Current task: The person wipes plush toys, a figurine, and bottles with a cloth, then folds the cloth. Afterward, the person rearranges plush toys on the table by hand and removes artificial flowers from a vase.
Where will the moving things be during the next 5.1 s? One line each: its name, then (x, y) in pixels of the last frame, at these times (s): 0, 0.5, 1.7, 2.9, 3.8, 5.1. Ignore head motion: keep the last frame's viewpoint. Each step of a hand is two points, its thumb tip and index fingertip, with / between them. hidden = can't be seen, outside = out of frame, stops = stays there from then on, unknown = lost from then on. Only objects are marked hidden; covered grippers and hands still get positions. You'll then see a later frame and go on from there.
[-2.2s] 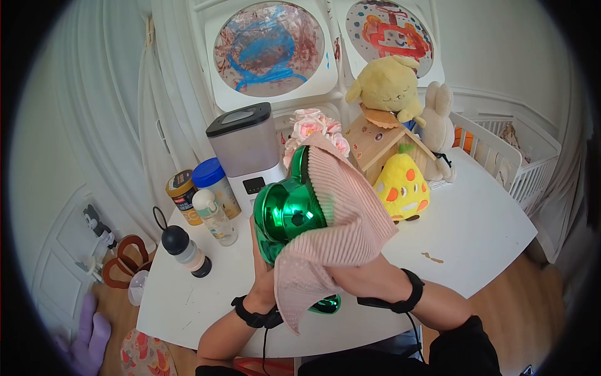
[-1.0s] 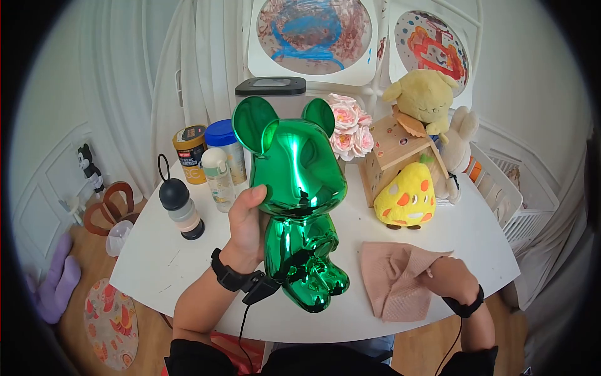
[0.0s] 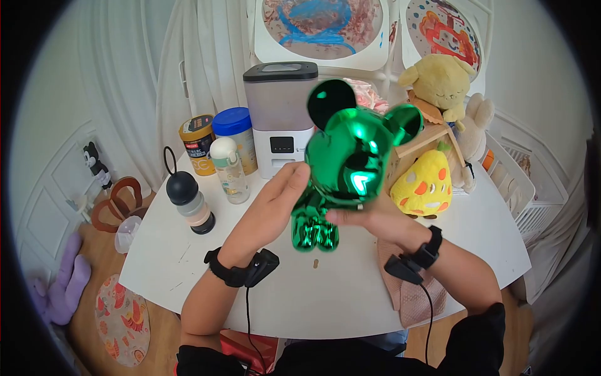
shiny green bear figurine: (340, 179) (280, 155) stops
pink cloth: (413, 293) (413, 293) (413, 293) (413, 228) (309, 260) (331, 257)
clear bottle with white and mint lid: (230, 170) (230, 170) (230, 170) (342, 227) hidden hidden
left hand: (311, 173)/(314, 162) (251, 147)/(267, 149) (249, 171)/(223, 150) (335, 231)/(320, 186) (345, 269)/(350, 234) (349, 272)/(353, 233)
right hand: (327, 219)/(324, 186) (272, 176)/(284, 152) (322, 215)/(328, 190) (439, 186)/(432, 165) (311, 235)/(317, 208) (329, 229)/(320, 217)

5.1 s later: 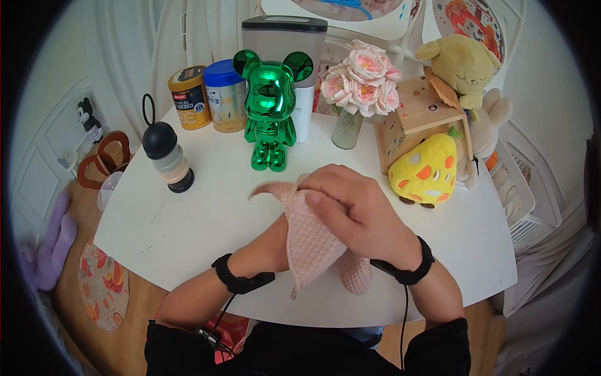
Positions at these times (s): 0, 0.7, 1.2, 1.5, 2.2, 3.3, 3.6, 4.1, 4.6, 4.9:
pink cloth: (315, 235) (309, 230) (306, 229) (325, 222) (296, 201) (335, 205) (293, 207) (316, 198) (336, 188) (299, 192)
clear bottle with white and mint lid: hidden hidden hidden (307, 209) (314, 90) (312, 112) (312, 116) (315, 113) (319, 110) (321, 108)
left hand: (333, 257)/(344, 211) (335, 238)/(328, 190) (328, 251)/(327, 207) (333, 249)/(329, 191) (284, 80)/(339, 93) (292, 123)/(335, 121) (301, 124)/(342, 124) (308, 183)/(323, 175) (311, 176)/(326, 166) (284, 133)/(325, 124)
right hand: (316, 203)/(306, 186) (309, 238)/(335, 176) (310, 175)/(300, 183) (341, 180)/(318, 182) (315, 208)/(351, 127) (354, 167)/(361, 107) (310, 196)/(322, 138) (335, 173)/(360, 118) (361, 156)/(383, 106) (326, 183)/(357, 125)

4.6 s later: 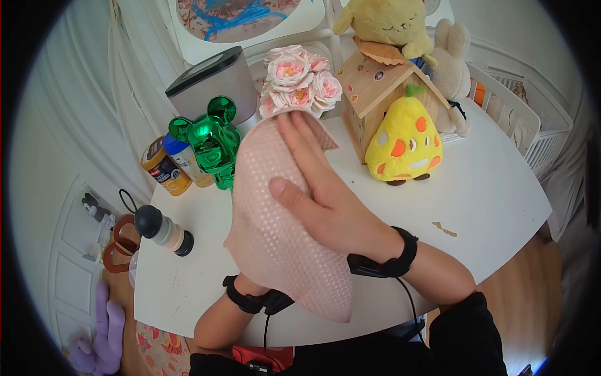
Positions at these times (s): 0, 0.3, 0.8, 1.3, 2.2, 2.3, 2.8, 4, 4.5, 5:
pink cloth: (277, 221) (252, 235) (264, 226) (247, 234) (278, 210) (269, 214) (246, 233) (254, 235) (248, 245) (269, 222)
left hand: (261, 212)/(281, 192) (207, 194)/(246, 163) (201, 188)/(249, 167) (193, 180)/(244, 166) (194, 177)/(242, 161) (197, 173)/(246, 157) (227, 194)/(271, 176) unknown
right hand: (277, 186)/(286, 119) (259, 223)/(272, 150) (279, 179)/(285, 149) (264, 204)/(268, 181) (295, 155)/(288, 149) (289, 160)/(285, 147) (260, 232)/(260, 150) (261, 239)/(241, 178) (256, 253)/(232, 187) (275, 202)/(279, 120)

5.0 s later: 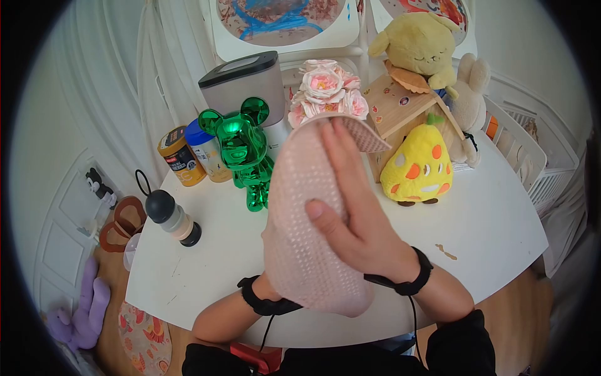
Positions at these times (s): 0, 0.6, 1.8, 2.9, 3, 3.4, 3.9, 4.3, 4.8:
pink cloth: (305, 221) (313, 218) (307, 234) (288, 242) (291, 238) (310, 228) (340, 236) (329, 222) (282, 237)
clear bottle with white and mint lid: hidden hidden (294, 154) (258, 151) (268, 153) hidden hidden hidden (261, 157)
left hand: (290, 220)/(321, 199) (259, 207)/(305, 193) (233, 170)/(290, 161) (238, 174)/(272, 150) (256, 200)/(287, 172) (300, 256)/(309, 225) (339, 236)/(335, 197) (340, 236)/(336, 194) (239, 191)/(257, 156)
right hand: (313, 204)/(327, 131) (322, 198)/(340, 129) (310, 201)/(332, 142) (289, 250)/(284, 167) (290, 241)/(294, 155) (322, 197)/(333, 136) (351, 181)/(329, 165) (350, 180)/(332, 149) (292, 228)/(302, 161)

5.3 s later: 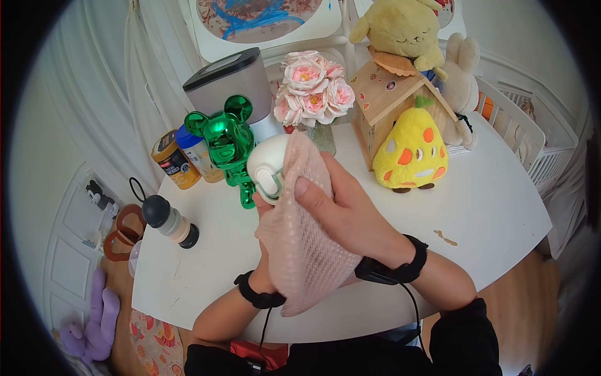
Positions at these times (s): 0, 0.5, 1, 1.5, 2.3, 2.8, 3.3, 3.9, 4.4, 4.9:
pink cloth: (300, 230) (284, 212) (287, 224) (268, 234) (293, 223) (263, 224) (274, 221) (247, 246) (280, 227) (337, 203)
clear bottle with white and mint lid: (270, 171) (267, 157) (272, 155) (247, 155) (241, 152) (236, 150) (220, 161) (199, 176) (205, 179) (174, 180)
left hand: (281, 189)/(282, 172) (282, 195)/(269, 164) (240, 172)/(286, 157) (246, 171)/(273, 149) (225, 178)/(282, 153) (200, 169)/(261, 146) (175, 181)/(223, 152) (147, 165)/(207, 126) (174, 177)/(204, 141) (179, 167)/(162, 155)
right hand: (295, 184)/(295, 161) (284, 205)/(298, 145) (283, 204)/(297, 146) (273, 230)/(282, 140) (301, 191)/(302, 113) (272, 234)/(277, 148) (280, 208)/(283, 128) (259, 243)/(250, 213) (277, 230)/(272, 162) (350, 163)/(325, 165)

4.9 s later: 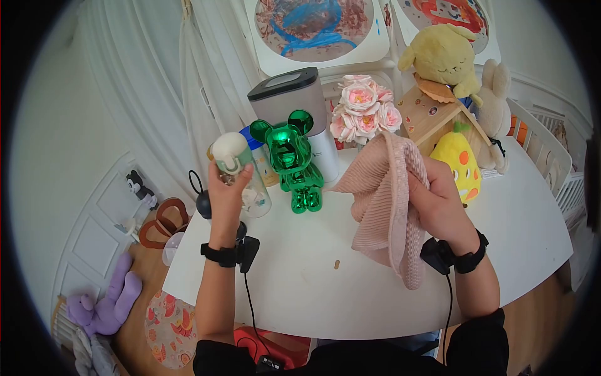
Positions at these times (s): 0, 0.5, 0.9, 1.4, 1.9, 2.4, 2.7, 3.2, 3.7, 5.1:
pink cloth: (387, 202) (377, 218) (372, 222) (370, 227) (364, 234) (364, 231) (363, 234) (364, 235) (345, 225) (339, 248)
clear bottle with white and mint lid: (242, 176) (251, 187) stops
bottle with black cap and loop: (206, 207) (206, 207) (206, 207) (206, 207) (206, 207) (206, 207) (206, 207) (221, 216) (315, 217) (349, 209)
left hand: (247, 165)/(229, 154) (257, 183)/(239, 170) (260, 187)/(240, 176) (259, 187)/(236, 174) (260, 196)/(222, 182) (256, 189)/(232, 178) (257, 189)/(233, 179) (222, 198)/(190, 192) (339, 233)/(306, 188) (335, 195)/(348, 181)
right hand: (399, 172)/(380, 173) (381, 193)/(369, 188) (376, 197)/(369, 198) (371, 200)/(365, 200) (364, 209)/(352, 202) (364, 208)/(353, 201) (363, 211)/(353, 203) (362, 210)/(349, 205) (340, 230)/(341, 161) (349, 225)/(350, 204)

